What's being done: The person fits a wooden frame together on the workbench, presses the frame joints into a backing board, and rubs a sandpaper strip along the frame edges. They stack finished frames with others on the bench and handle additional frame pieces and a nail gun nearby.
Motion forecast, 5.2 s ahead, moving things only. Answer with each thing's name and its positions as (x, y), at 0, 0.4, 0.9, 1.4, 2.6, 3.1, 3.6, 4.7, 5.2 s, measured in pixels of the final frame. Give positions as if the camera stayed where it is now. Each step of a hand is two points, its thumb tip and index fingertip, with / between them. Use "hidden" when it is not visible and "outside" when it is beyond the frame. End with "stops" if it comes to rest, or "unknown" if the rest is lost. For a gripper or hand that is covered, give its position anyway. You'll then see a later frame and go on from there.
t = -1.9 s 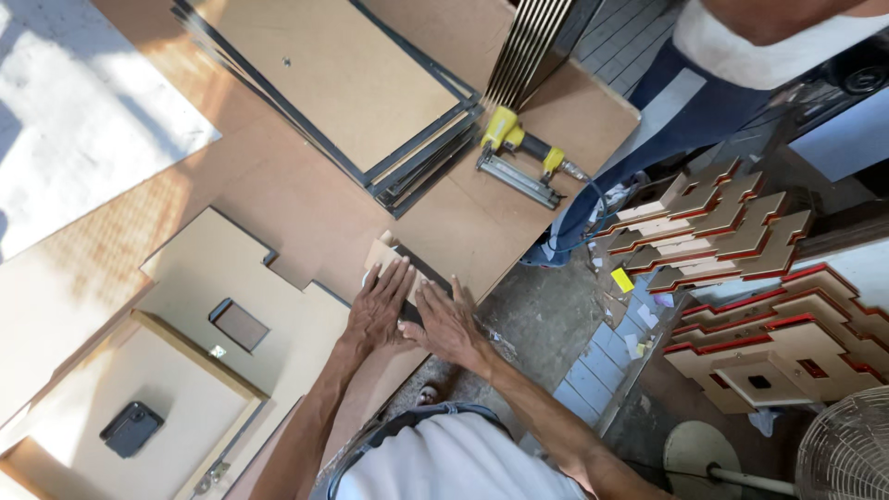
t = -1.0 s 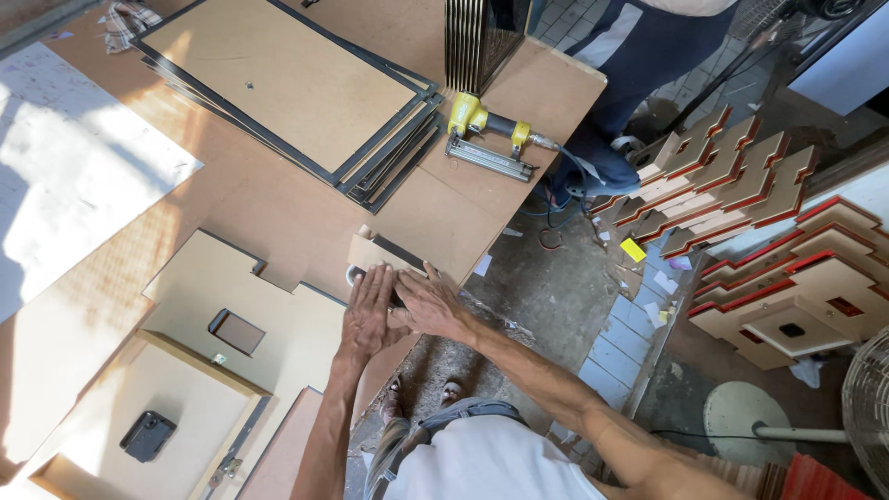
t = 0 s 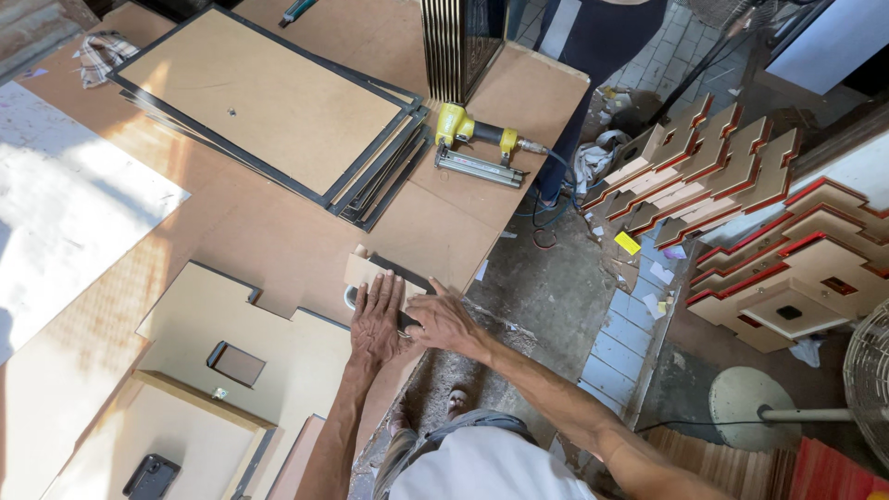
brown paper strip: (386, 282) (392, 291) (381, 280) (385, 281) (441, 316) (436, 315) (436, 313) (292, 487) (270, 483)
left hand: (415, 336)/(398, 277) (429, 332)/(423, 290) (433, 342)/(389, 274) (438, 343)/(403, 273) (433, 337)/(397, 275) (420, 299)/(388, 270) (419, 300)/(385, 272) outside outside
right hand: (410, 331)/(411, 314) (432, 311)/(435, 300) (424, 310)/(431, 288) (423, 311)/(432, 288) (501, 349)/(507, 349) (479, 347)/(487, 345) (481, 338)/(489, 337) (330, 405)/(342, 396) (309, 405)/(313, 394)

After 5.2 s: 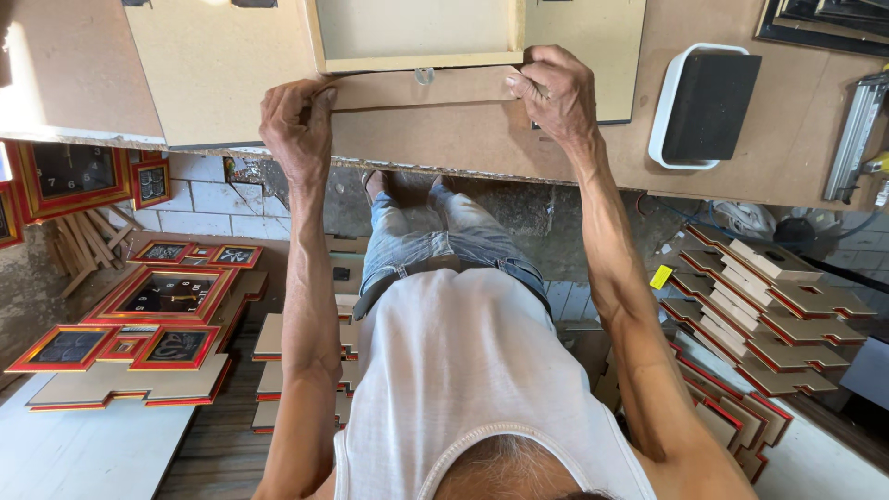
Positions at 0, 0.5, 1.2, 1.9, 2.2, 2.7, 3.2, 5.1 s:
left hand: (333, 88)/(323, 83) (324, 88)/(309, 77) (325, 79)/(313, 72) (322, 85)/(311, 86) (322, 86)/(315, 86) (330, 78)/(317, 76) (363, 83)/(360, 44) (381, 82)/(372, 47)
right hand: (508, 81)/(519, 78) (512, 80)/(525, 82) (519, 71)/(527, 74) (518, 75)/(546, 56) (495, 88)/(498, 48) (474, 77)/(471, 40) (497, 79)/(493, 53) (420, 75)/(427, 62)

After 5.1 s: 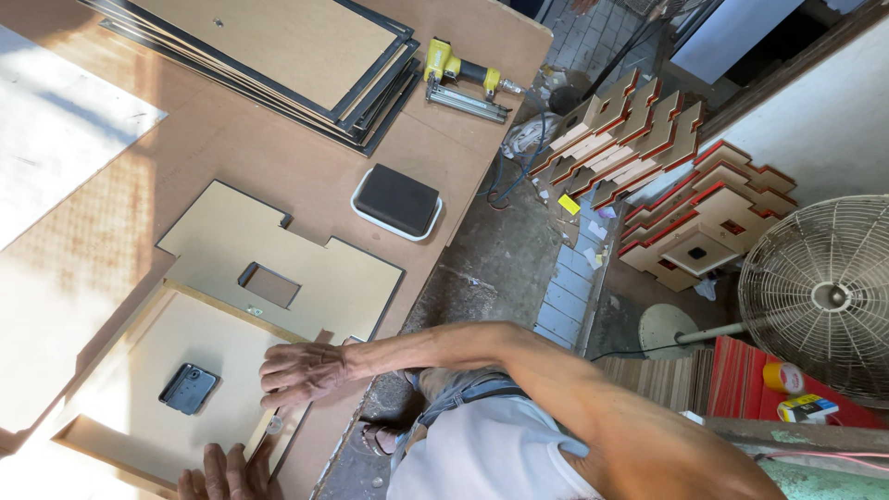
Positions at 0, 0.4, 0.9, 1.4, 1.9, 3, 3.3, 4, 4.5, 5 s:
left hand: (271, 440)/(239, 439) (254, 454)/(230, 448) (254, 432)/(244, 431) (265, 434)/(241, 425) (270, 419)/(244, 430) (293, 466)/(244, 472) (279, 483)/(235, 495) (320, 416)/(290, 411) (247, 472)/(216, 464) (311, 360)/(286, 357)
right hand: (280, 404)/(273, 396) (289, 381)/(284, 373) (266, 411)/(274, 400) (280, 386)/(268, 388) (280, 392)/(274, 383) (330, 438)/(288, 423) (353, 366)/(324, 350) (355, 339)/(338, 334) (350, 337)/(337, 335) (349, 357)/(337, 345)

